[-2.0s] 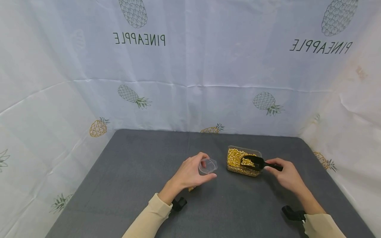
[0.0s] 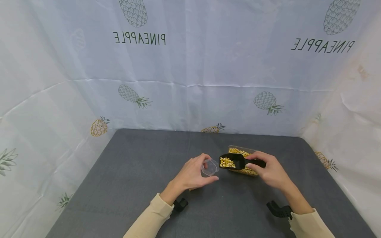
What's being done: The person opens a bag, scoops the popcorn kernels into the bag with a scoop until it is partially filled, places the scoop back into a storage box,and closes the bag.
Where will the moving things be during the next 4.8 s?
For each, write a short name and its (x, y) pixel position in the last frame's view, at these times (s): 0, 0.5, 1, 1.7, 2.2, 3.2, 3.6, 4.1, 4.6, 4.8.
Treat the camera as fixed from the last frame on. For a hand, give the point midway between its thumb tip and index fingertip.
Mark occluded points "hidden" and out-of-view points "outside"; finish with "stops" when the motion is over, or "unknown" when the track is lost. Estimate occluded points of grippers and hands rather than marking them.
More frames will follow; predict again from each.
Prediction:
black plastic scoop: (238, 161) (233, 164) (230, 166) (228, 169) (226, 169) (227, 168) (231, 168) (239, 165) (247, 163) (251, 163)
right hand: (247, 164) (241, 166) (237, 169) (235, 171) (234, 171) (234, 171) (239, 171) (248, 167) (256, 165) (259, 165)

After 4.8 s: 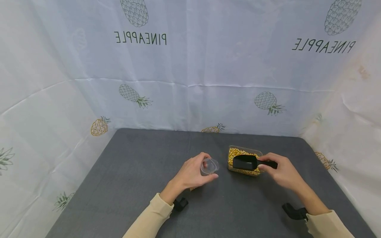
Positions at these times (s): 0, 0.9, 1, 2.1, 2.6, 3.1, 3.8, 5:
black plastic scoop: (251, 163) (263, 163) (263, 163) (258, 163) (256, 163) (254, 162) (251, 162) (259, 163)
right hand: (260, 165) (272, 165) (272, 165) (266, 165) (263, 166) (259, 165) (256, 165) (267, 166)

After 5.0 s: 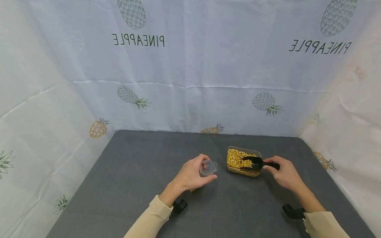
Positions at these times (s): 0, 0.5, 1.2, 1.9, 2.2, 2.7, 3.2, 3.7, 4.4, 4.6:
black plastic scoop: (257, 163) (258, 163) (255, 161) (248, 159) (245, 159) (240, 159) (235, 162) (230, 165) (227, 166) (226, 166)
right hand: (266, 166) (267, 166) (264, 164) (257, 161) (254, 161) (249, 162) (243, 164) (238, 166) (235, 167) (234, 168)

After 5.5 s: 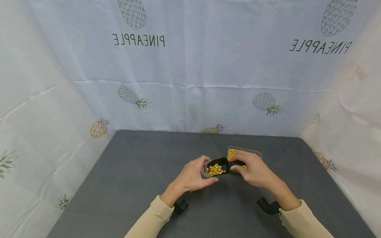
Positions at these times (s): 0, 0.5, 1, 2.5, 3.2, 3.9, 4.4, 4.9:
black plastic scoop: (223, 166) (222, 165) (221, 165) (230, 167) (238, 166) (248, 165) (256, 164) (259, 164)
right hand: (231, 169) (229, 168) (228, 168) (238, 169) (247, 168) (257, 166) (265, 167) (268, 166)

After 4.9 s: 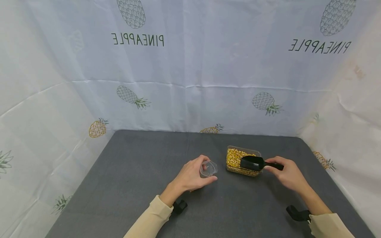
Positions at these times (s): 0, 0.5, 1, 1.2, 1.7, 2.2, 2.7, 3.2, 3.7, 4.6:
black plastic scoop: (258, 164) (259, 164) (257, 164) (256, 164) (253, 164) (251, 163) (247, 162) (252, 162) (256, 163) (255, 162)
right hand: (267, 166) (268, 166) (265, 166) (264, 166) (260, 167) (256, 166) (251, 166) (257, 165) (263, 166) (264, 165)

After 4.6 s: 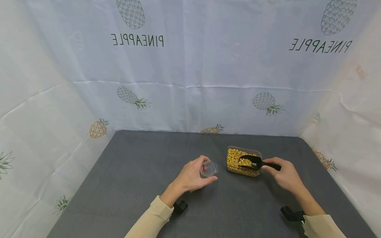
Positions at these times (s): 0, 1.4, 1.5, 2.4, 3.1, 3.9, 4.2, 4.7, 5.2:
black plastic scoop: (255, 163) (241, 163) (240, 163) (231, 165) (227, 165) (224, 168) stops
right hand: (265, 165) (251, 165) (249, 165) (240, 167) (235, 166) (231, 169) stops

